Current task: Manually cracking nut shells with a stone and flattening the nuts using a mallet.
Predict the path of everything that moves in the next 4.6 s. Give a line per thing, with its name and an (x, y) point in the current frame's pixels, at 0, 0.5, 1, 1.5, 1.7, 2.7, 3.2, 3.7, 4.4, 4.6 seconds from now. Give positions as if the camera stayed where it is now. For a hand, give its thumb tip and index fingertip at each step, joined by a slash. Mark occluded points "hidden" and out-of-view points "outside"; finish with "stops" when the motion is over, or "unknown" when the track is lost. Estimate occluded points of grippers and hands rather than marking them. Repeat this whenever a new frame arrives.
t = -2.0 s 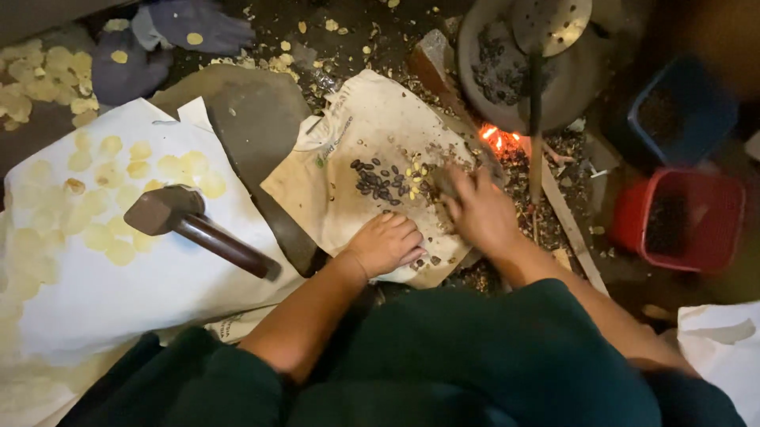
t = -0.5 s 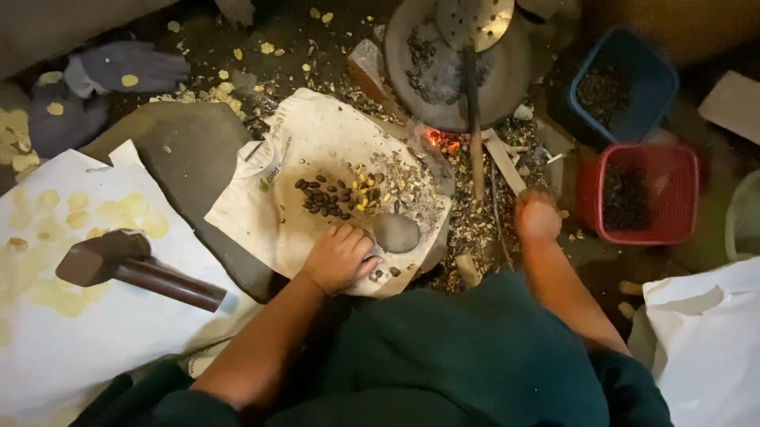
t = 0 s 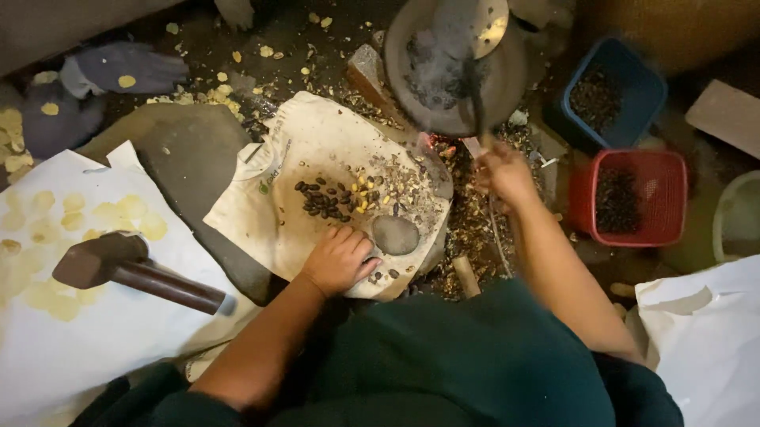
perforated metal ladle: (475, 77) (495, 118) (500, 97) (502, 100) (495, 110) (504, 99) stops
flat wooden stick: (496, 196) (522, 205) stops
handful of yellow shelled kernels: (365, 193) (365, 193) (365, 193) (365, 193) (365, 193) (365, 193) (365, 193) (358, 195) (350, 198) (376, 233)
left hand: (379, 262)/(365, 248) (377, 260)/(363, 247) (378, 257)/(365, 246) (373, 257)/(361, 246) (376, 256)/(364, 244) (371, 208)/(371, 202) (345, 186)/(351, 191) (365, 189)/(369, 184) (341, 180)/(351, 190) (376, 214)/(385, 226)
right hand: (485, 154)/(484, 144) (538, 176)/(535, 156) (513, 178)/(523, 141) (518, 175)/(531, 144) (513, 183)/(523, 153) (390, 192)/(388, 182) (385, 184)/(384, 171) (381, 220)/(379, 210) (407, 195)/(406, 187) (404, 204)/(406, 192)

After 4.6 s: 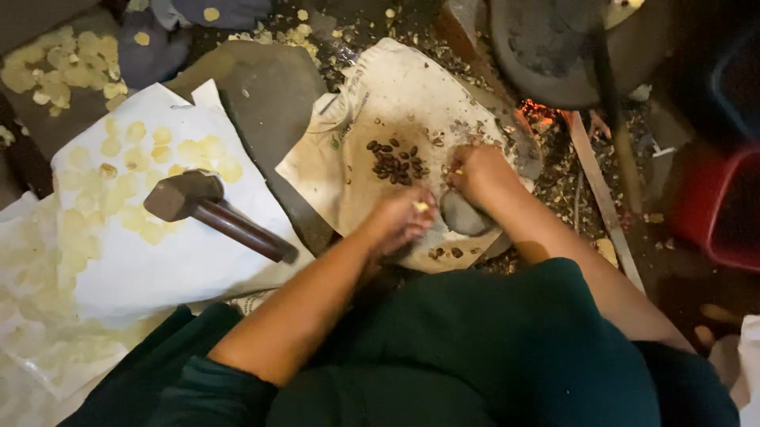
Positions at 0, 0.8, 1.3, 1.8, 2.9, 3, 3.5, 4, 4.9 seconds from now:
dark mallet: (208, 210) (208, 210) (177, 199) (3, 52) (18, 63) (134, 115) (111, 112) (228, 171) (204, 135)
handful of yellow shelled kernels: (419, 208) (16, 201) (5, 172) outside hidden hidden hidden hidden hidden
left hand: (421, 186)/(428, 200) (161, 71)/(191, 51) (126, 169)/(134, 157) (154, 128)/(153, 124) (102, 132)/(77, 101) (74, 159)/(46, 136) (90, 196)/(79, 184) (150, 199)/(141, 185) (132, 175)/(78, 149)
right hand: (453, 180)/(457, 167) (349, 212)/(350, 187) (202, 219)/(214, 197) (41, 84)/(84, 103) (66, 98)/(72, 74) (155, 128)/(172, 109) (128, 123)/(150, 106) (237, 192)/(264, 180) (211, 161)/(237, 150)

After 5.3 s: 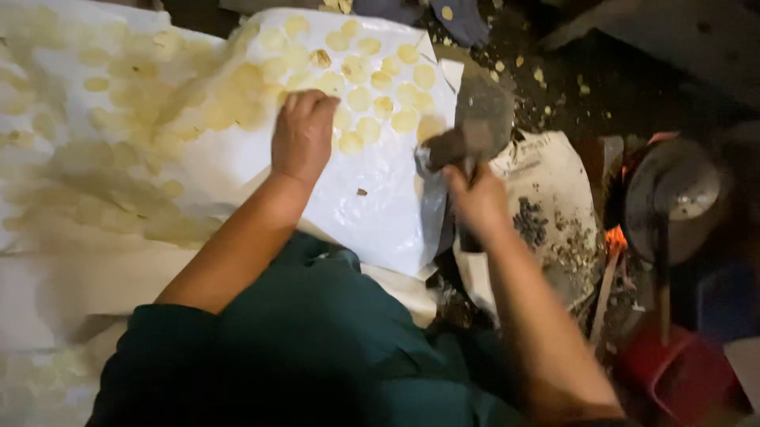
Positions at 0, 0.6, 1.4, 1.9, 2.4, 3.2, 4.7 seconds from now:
dark mallet: (463, 159) (531, 137) (421, 172) (417, 162) (410, 160) (377, 169) (328, 85)
handful of yellow shelled kernels: hidden hidden hidden hidden (298, 124) hidden (252, 140)
left hand: (331, 115)/(338, 103) (398, 154)/(409, 124) (309, 137)/(315, 127) (356, 149)/(364, 128) (306, 127)/(299, 115) (349, 214)/(345, 198) (255, 145)/(232, 108)
right hand: (448, 175)/(468, 169) (495, 161)/(499, 161) (410, 188)/(434, 176) (411, 187)/(425, 164) (406, 176)/(425, 160) (377, 191)/(402, 168) (322, 131)/(326, 119)

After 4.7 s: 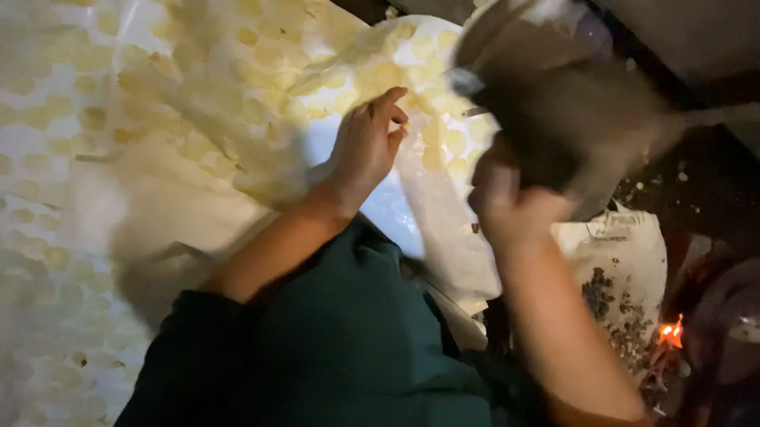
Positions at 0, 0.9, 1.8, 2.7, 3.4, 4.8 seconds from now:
dark mallet: (546, 119) (451, 157) (526, 224) stops
perforated metal ladle: (736, 344) (736, 344) hidden outside outside (734, 400)
handful of dark roasted nuts: (597, 294) (597, 294) (597, 294) (597, 294) (597, 294) (586, 313)
left hand: (398, 131)/(400, 91) (390, 137)/(374, 81) (413, 71)/(402, 11) outside outside (598, 347)/(639, 325)
right hand: (499, 152)/(506, 142) (429, 182)/(454, 166) outside outside outside/(738, 415) (613, 345)/(639, 323)

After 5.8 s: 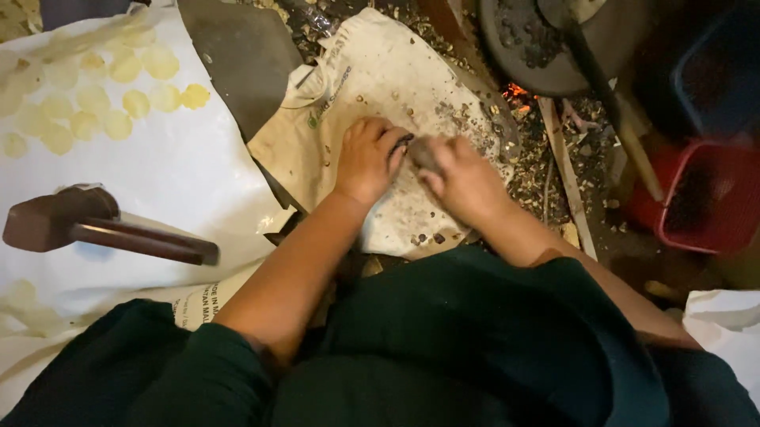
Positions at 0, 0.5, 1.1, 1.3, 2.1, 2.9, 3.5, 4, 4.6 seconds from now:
round grey stone: (427, 155) (432, 161) (450, 138) (433, 162) (429, 153) (438, 139) (433, 136) (428, 157) (434, 127)
right hand: (425, 172)/(430, 134) (430, 172)/(444, 139) (444, 149)/(463, 119) (431, 174)/(438, 140) (427, 166)/(442, 136) (435, 157)/(444, 125) (429, 152)/(439, 116) (423, 177)/(440, 142) (428, 140)/(441, 111)

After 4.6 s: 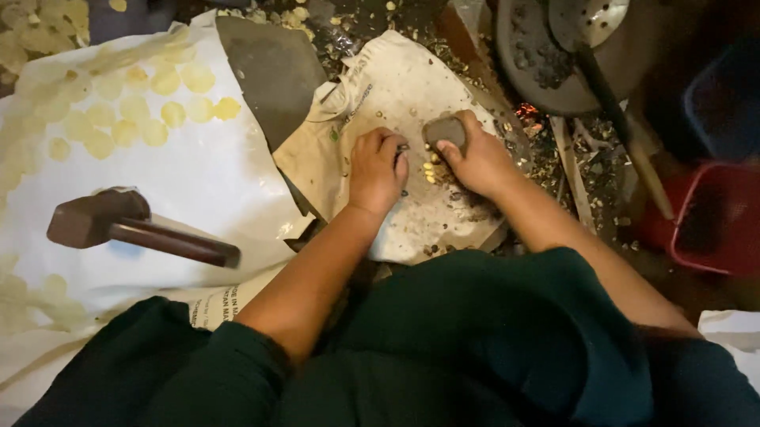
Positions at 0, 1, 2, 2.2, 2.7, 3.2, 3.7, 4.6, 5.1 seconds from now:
round grey stone: (444, 134) (439, 144) (430, 157) (454, 160) (446, 143) (434, 146) (437, 146) (429, 141) (413, 154)
handful of dark roasted nuts: (399, 152) (394, 153) (407, 151) (409, 151) (402, 144) (396, 148) (390, 152) (388, 157) (381, 160)
left hand: (403, 157)/(402, 142) (396, 159)/(397, 147) (406, 161)/(411, 142) (417, 159)/(416, 152) (403, 151)/(406, 133) (402, 161)/(402, 138) (395, 155)/(393, 146) (391, 163)/(391, 147) (386, 165)/(383, 152)
right hand: (438, 146)/(451, 118) (436, 159)/(454, 131) (432, 175)/(440, 147) (449, 177)/(463, 148) (444, 156)/(459, 123) (429, 161)/(440, 126) (432, 160)/(453, 133) (427, 163)/(436, 130) (416, 172)/(421, 146)

